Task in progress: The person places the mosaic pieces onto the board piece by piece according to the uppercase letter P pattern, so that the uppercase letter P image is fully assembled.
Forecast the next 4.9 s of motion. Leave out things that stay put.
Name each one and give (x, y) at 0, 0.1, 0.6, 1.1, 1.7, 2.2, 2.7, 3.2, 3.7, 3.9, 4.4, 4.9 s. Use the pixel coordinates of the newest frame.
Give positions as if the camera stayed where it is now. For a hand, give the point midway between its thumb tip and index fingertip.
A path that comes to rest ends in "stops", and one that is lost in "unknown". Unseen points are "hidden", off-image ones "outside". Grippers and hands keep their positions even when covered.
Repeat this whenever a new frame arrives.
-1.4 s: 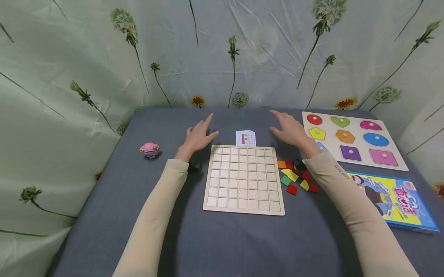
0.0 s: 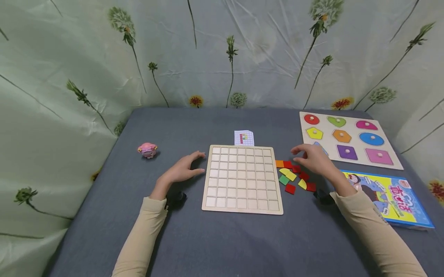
red square mosaic tile: (288, 164) (288, 164) (288, 164) (287, 164) (288, 164) (282, 159) (274, 156) (262, 156) (250, 156) (246, 156) (239, 157) (234, 157)
left hand: (203, 163) (203, 166) (204, 172) stops
right hand: (292, 157) (292, 159) (290, 164) (287, 166) (288, 167) (282, 161) (273, 158) (259, 159) (249, 158) (245, 158) (237, 158) (233, 159)

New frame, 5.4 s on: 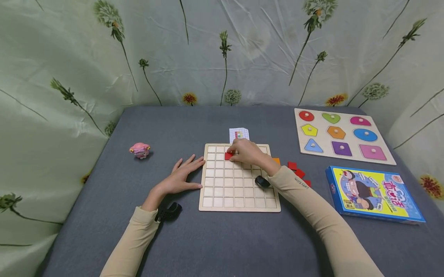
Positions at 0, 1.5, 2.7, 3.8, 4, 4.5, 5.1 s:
red square mosaic tile: (292, 165) (292, 165) (292, 165) (291, 164) (290, 164) (289, 163) (282, 160)
right hand: (226, 157) (250, 155) (285, 161) (291, 166) (291, 166) (289, 166) (282, 163)

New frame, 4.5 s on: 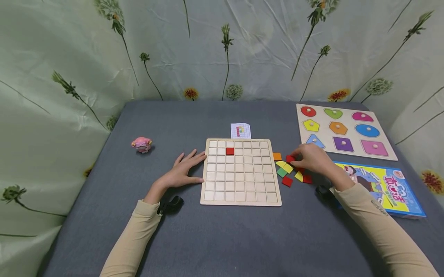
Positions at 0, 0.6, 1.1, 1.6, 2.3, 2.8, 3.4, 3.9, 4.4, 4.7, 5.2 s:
red square mosaic tile: (290, 158) (283, 156) (276, 154) (267, 153) (252, 154) (245, 155) (236, 157) (232, 158) stops
right hand: (290, 161) (283, 158) (277, 157) (266, 156) (251, 156) (243, 157) (235, 159) (231, 161) stops

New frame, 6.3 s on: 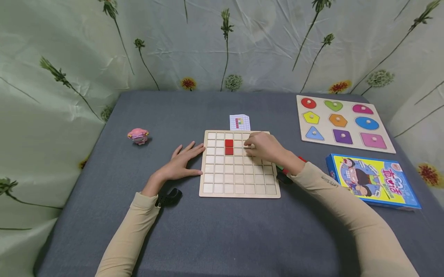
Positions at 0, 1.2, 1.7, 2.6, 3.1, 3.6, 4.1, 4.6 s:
red square mosaic tile: hidden (287, 174) (285, 173) (287, 173) (284, 171) (270, 165) (253, 164) (244, 161)
right hand: (244, 150) (280, 161) (286, 174) (286, 175) (284, 174) (269, 168) (252, 166) (243, 163)

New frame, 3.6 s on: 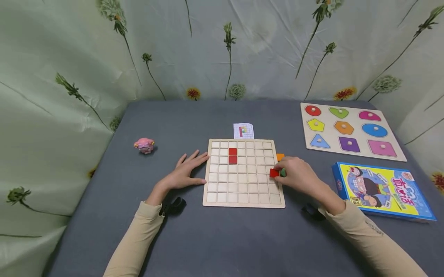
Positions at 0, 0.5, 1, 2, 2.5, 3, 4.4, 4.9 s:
red square mosaic tile: (274, 173) (256, 171) (247, 168) (234, 173) (233, 172) stops
right hand: (272, 176) (256, 174) (246, 171) (233, 175) (232, 175) (231, 173) (272, 168) (292, 166)

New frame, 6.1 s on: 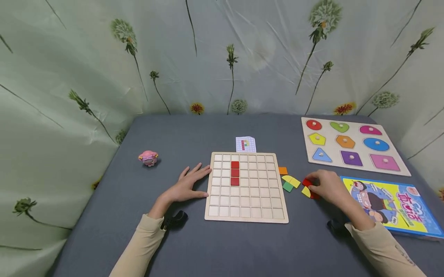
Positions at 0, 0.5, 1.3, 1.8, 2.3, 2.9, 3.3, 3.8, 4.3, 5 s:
red square mosaic tile: (307, 182) (307, 185) (306, 183) (303, 181) (297, 179) (287, 179) (275, 179) (263, 182) (251, 188) (243, 192)
right hand: (305, 185) (305, 187) (307, 187) (304, 183) (296, 181) (285, 181) (272, 181) (262, 183) (250, 189) (242, 192)

